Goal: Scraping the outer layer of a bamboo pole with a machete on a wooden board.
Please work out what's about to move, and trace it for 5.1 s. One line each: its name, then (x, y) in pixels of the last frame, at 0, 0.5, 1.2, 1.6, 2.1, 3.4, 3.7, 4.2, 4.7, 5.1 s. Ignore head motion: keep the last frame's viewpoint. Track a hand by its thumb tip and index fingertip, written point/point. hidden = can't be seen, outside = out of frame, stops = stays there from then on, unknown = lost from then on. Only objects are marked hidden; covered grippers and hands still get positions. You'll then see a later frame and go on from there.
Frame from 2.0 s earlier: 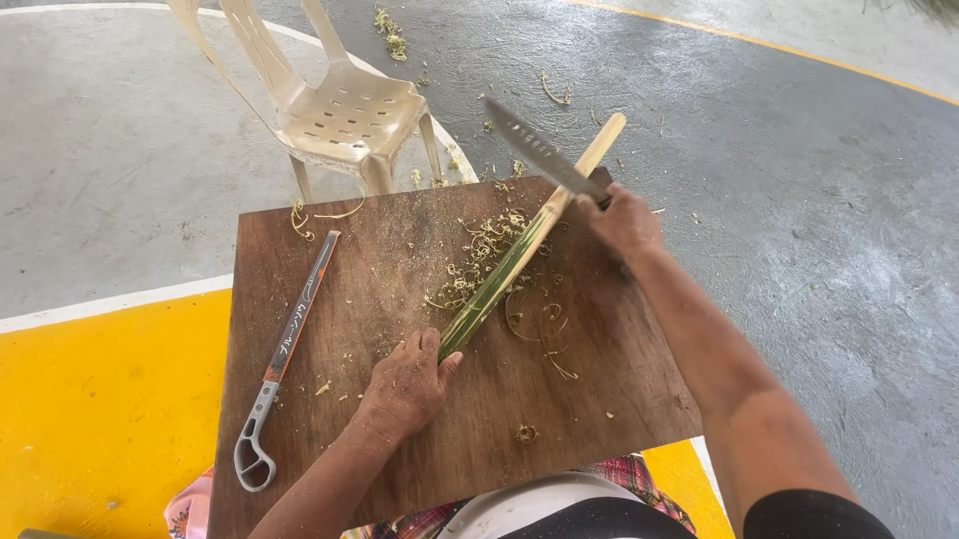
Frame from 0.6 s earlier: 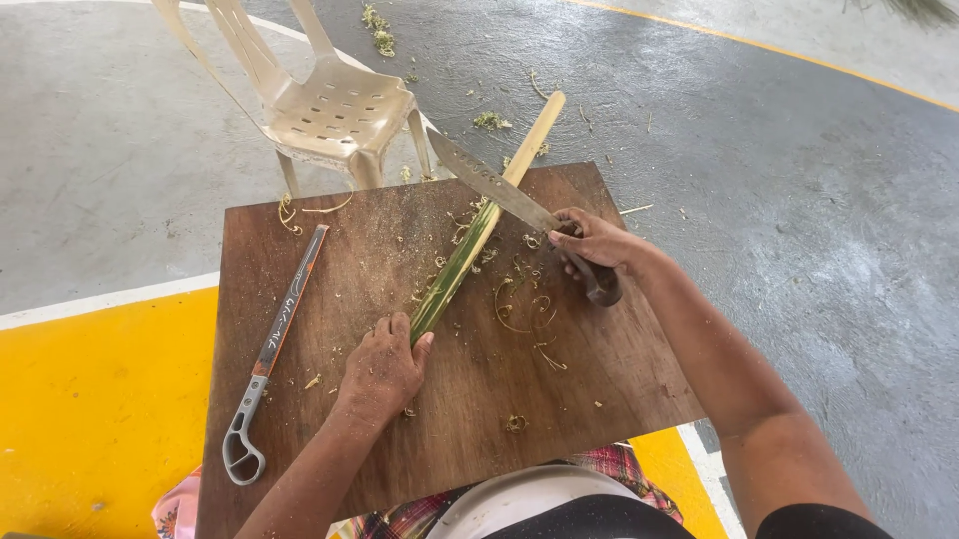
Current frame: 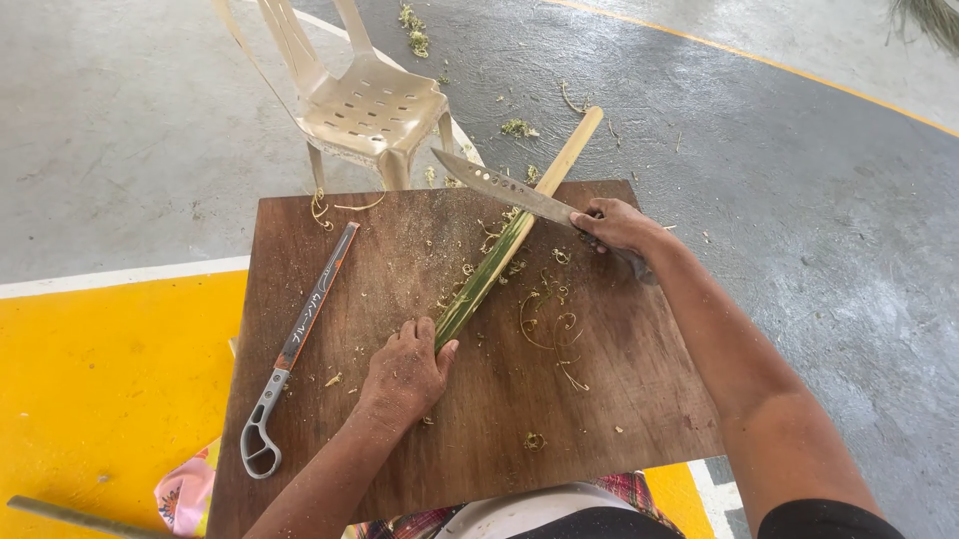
machete: (536, 204) (531, 205) (523, 177) (488, 202) (540, 166) (531, 184) (525, 194) (552, 175) (532, 202) (529, 186)
right hand: (570, 217)/(583, 230) (549, 218)/(561, 225) (544, 201)/(572, 215) (517, 221)/(548, 237) (560, 192)/(574, 211) (558, 208)/(579, 229) (553, 221)/(574, 239) (583, 197)/(598, 226) (557, 218)/(580, 245) (552, 210)/(573, 227)

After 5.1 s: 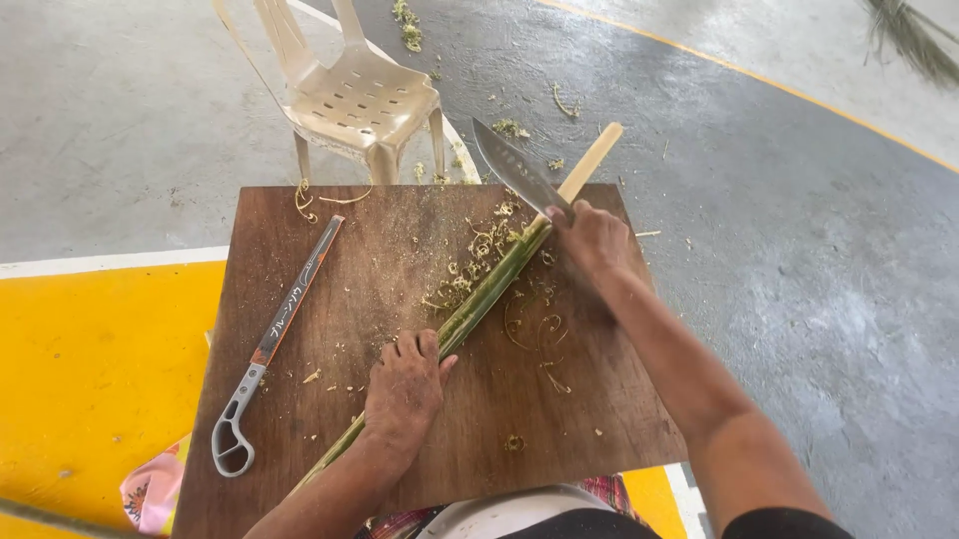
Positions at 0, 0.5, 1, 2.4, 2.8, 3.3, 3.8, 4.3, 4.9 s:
machete: (532, 186) (532, 190) (555, 175) (537, 183) (551, 176) (554, 168) (530, 182) (546, 174) (489, 229)
right hand: (554, 211)/(574, 229) (560, 209)/(583, 234) (571, 199)/(590, 226) (562, 206)/(581, 224) (575, 194)/(593, 221) (570, 193)/(586, 207) (558, 208)/(575, 228) (570, 196)/(586, 218) (528, 253)/(546, 257)

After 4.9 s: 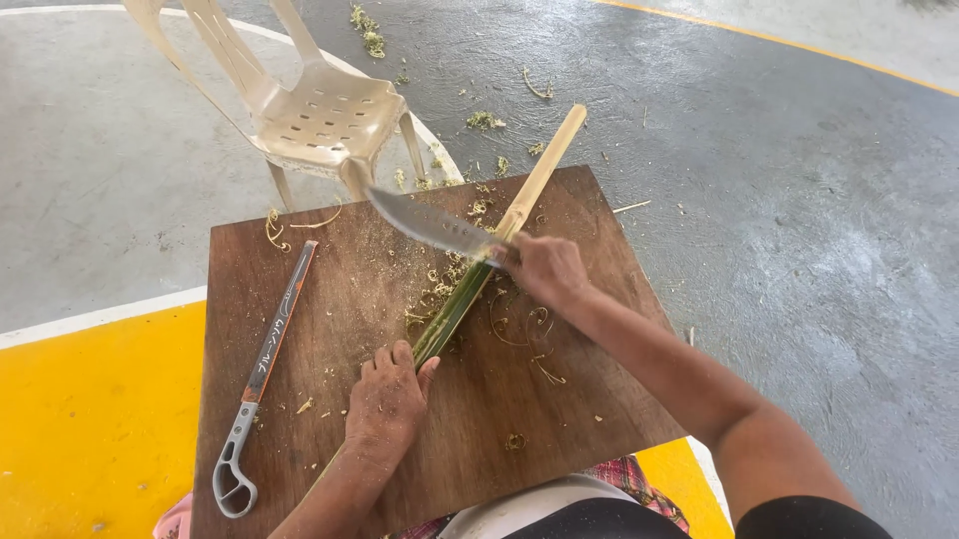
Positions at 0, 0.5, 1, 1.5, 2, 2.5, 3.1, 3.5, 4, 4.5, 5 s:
machete: (457, 237) (439, 263) (494, 176) (492, 181) (522, 158) (496, 180) (486, 175) (480, 167) (501, 170) (491, 184) (492, 169)
left hand: (434, 361)/(401, 359) (433, 358)/(401, 354) (426, 343)/(400, 354) (428, 348)/(399, 352) stops
right hand: (499, 254)/(519, 255) (489, 261)/(509, 271) (526, 197)/(544, 214) (521, 202)/(545, 223) (547, 177)/(562, 206) (522, 206)/(536, 224) (522, 187)/(539, 206) (509, 185)/(527, 198) (527, 189)/(548, 211) (521, 203)/(546, 227) (513, 184)/(535, 211)

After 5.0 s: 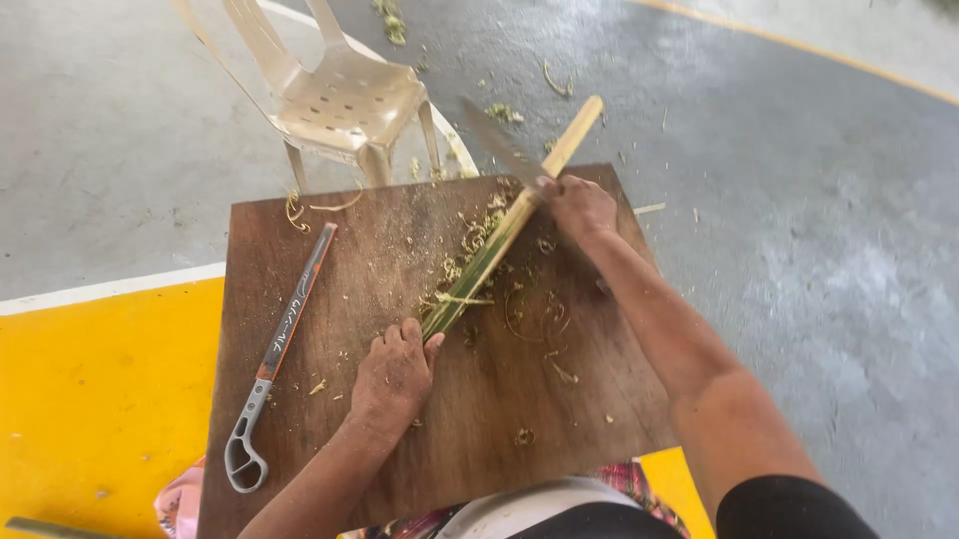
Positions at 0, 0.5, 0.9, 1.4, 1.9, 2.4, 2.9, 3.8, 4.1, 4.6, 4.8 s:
machete: (518, 162) (467, 214) (466, 218) (467, 215) (466, 216) (487, 191) (485, 202) (547, 163) (471, 225) (528, 172) (510, 202)
bamboo pole: (470, 279) (472, 280) (468, 280) (476, 267) (448, 298) (472, 270) stops
left hand: (439, 337)/(410, 343) (437, 336)/(410, 340) (441, 348)/(418, 319) (462, 299)/(460, 289) (371, 243)/(361, 193) (447, 335)/(418, 313) (448, 337)/(417, 320) (447, 341)/(419, 328) (448, 340)/(419, 323) (448, 336)/(414, 338) (445, 336)/(414, 337)
right hand: (538, 178)/(557, 207) (498, 234)/(520, 243) (494, 230)/(516, 239) (493, 230)/(511, 235) (497, 230)/(513, 234) (508, 208)/(541, 233) (517, 226)/(551, 238) (565, 202)/(587, 219) (507, 242)/(532, 251) (556, 198)/(582, 215) (539, 224)/(563, 245)

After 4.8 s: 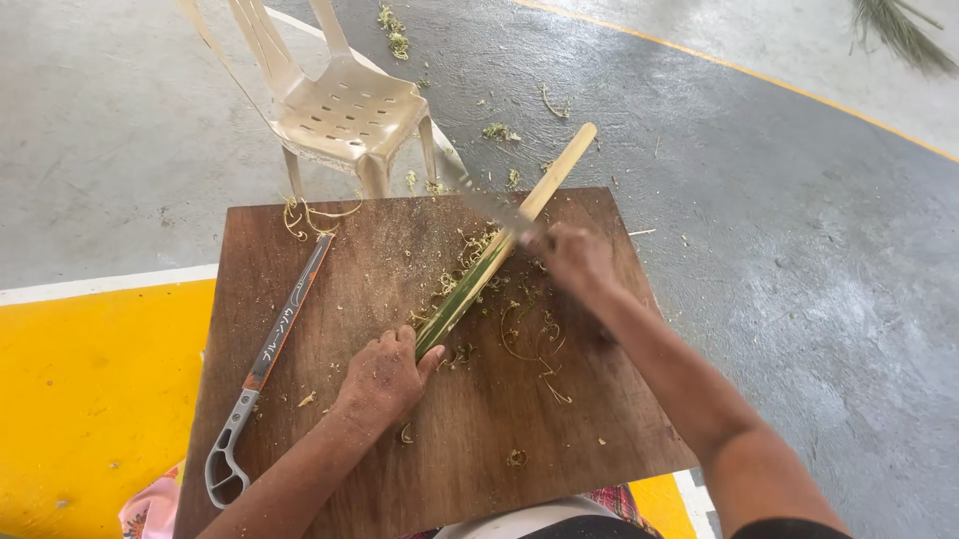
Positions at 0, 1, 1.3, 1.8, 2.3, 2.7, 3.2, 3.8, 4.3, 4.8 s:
machete: (503, 214) (514, 197) (520, 197) (492, 221) (480, 229) (486, 218) (505, 188) (490, 219) (512, 211) (528, 195)
right hand: (533, 237)/(556, 257) (524, 227)/(551, 242) (530, 226)/(562, 237) (515, 248)/(545, 259) (511, 253)/(545, 260) (512, 240)/(540, 254) (521, 215)/(549, 230) (529, 236)/(551, 244) (535, 231)/(550, 236) (550, 219)/(572, 236)

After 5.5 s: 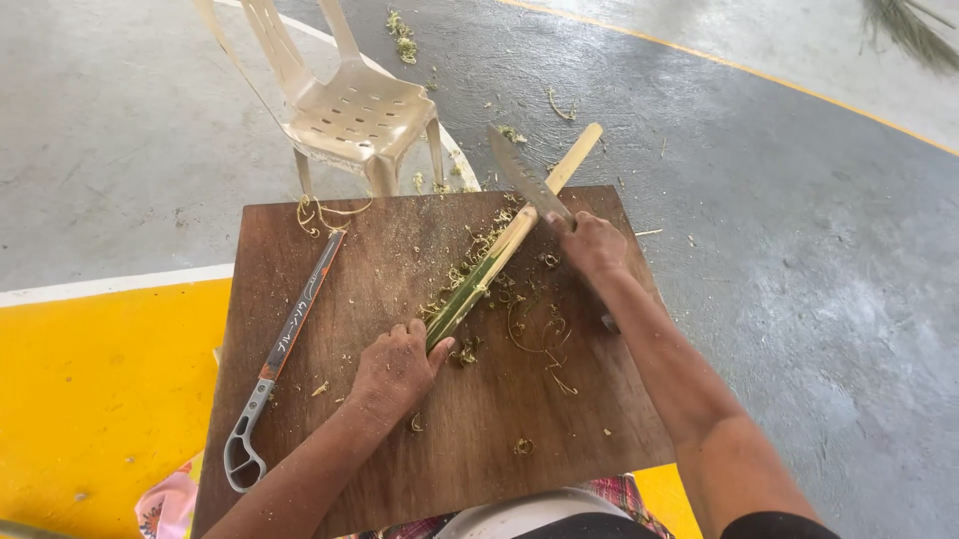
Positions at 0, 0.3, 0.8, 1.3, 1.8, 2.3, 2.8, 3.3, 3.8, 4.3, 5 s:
machete: (539, 196) (476, 251) (517, 259) (518, 270) (518, 271) (493, 261) (523, 205) (493, 223) (477, 246) (504, 227) (491, 227)
right hand: (551, 219)/(572, 243) (505, 271)/(535, 277) (561, 311)/(586, 292) (557, 325)/(557, 319) (553, 303)/(554, 322) (560, 297)/(565, 284) (577, 243)/(588, 242) (560, 244)/(568, 240) (558, 249)/(564, 254) (559, 247)/(562, 244) (558, 252)/(555, 239)

